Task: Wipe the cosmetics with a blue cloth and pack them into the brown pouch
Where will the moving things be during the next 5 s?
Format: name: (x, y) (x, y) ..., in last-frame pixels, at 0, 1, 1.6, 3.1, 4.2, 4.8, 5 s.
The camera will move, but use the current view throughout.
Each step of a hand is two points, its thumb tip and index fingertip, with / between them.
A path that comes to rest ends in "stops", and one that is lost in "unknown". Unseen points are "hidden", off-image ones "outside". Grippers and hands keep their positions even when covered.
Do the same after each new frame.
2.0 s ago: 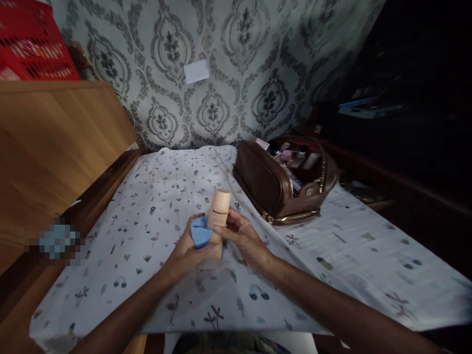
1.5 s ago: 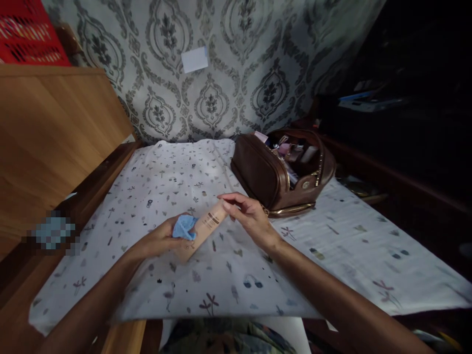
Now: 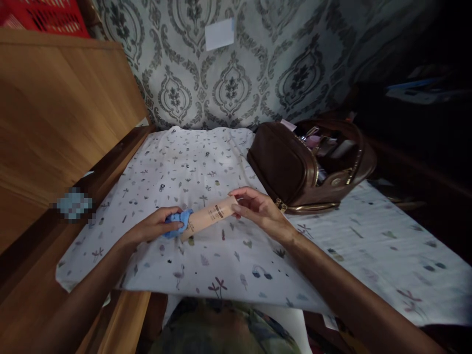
beige cosmetic tube: (209, 216) (213, 208) (220, 204) (223, 209) (219, 179) (206, 184) (210, 183)
blue cloth: (177, 222) (195, 203) (213, 197) (218, 202) (222, 214) (192, 196) (213, 206)
left hand: (187, 224)/(186, 224) (204, 212)/(195, 204) (210, 202)/(216, 193) (226, 215)/(217, 209) (221, 195)/(223, 210) (179, 167)/(190, 171) (202, 175)/(209, 179)
right hand: (232, 208)/(229, 196) (231, 197)/(235, 207) (229, 205)/(228, 200) (228, 206)/(230, 194) (242, 190)/(239, 192) (231, 200)/(229, 194) (235, 207)/(235, 197)

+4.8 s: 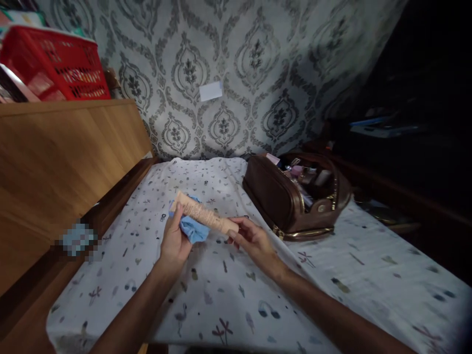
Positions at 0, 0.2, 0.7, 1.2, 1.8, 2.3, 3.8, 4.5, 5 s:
beige cosmetic tube: (204, 214) (207, 214) (289, 224) (322, 221) (342, 193) (328, 170) (293, 174) (291, 179) (302, 178)
blue cloth: (192, 226) (212, 236) (273, 233) (290, 222) (291, 196) (272, 195) (269, 197) (268, 200) (266, 202)
left hand: (180, 200)/(190, 202) (200, 206)/(207, 210) (273, 196)/(270, 203) (301, 192)/(279, 194) (302, 178)/(283, 192) (283, 178)/(265, 191) (285, 184)/(270, 178) (282, 187)/(269, 178) (280, 188)/(267, 177)
right hand: (228, 230)/(226, 223) (232, 237)/(231, 227) (320, 266)/(324, 244) (387, 251)/(336, 226) (372, 209)/(332, 206) (331, 171)/(323, 169) (300, 196)/(290, 174) (292, 189)/(291, 183) (290, 173)/(298, 159)

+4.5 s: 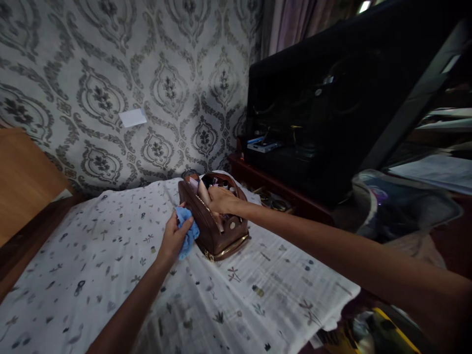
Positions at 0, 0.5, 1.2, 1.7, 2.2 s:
right hand: (209, 212)/(209, 204) (204, 198)/(209, 183) (208, 204)/(204, 195) (204, 197)/(204, 197) unknown

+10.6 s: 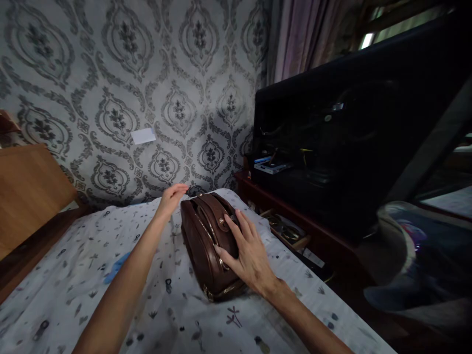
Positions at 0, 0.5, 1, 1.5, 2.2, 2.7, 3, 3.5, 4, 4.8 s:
right hand: (217, 244)/(224, 215) (220, 243)/(225, 218) (220, 244)/(224, 219) (219, 244)/(224, 220) (219, 246)/(224, 222) (218, 247)/(224, 222) (222, 242)/(224, 222) (231, 240)/(224, 222) (219, 254)/(228, 225) (216, 253)/(226, 224)

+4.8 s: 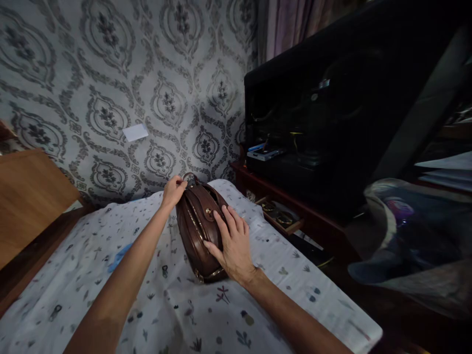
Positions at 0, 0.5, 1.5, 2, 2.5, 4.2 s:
left hand: (186, 182)/(184, 185) (200, 172)/(197, 171) (183, 186)/(175, 191) (185, 189)/(178, 194) unknown

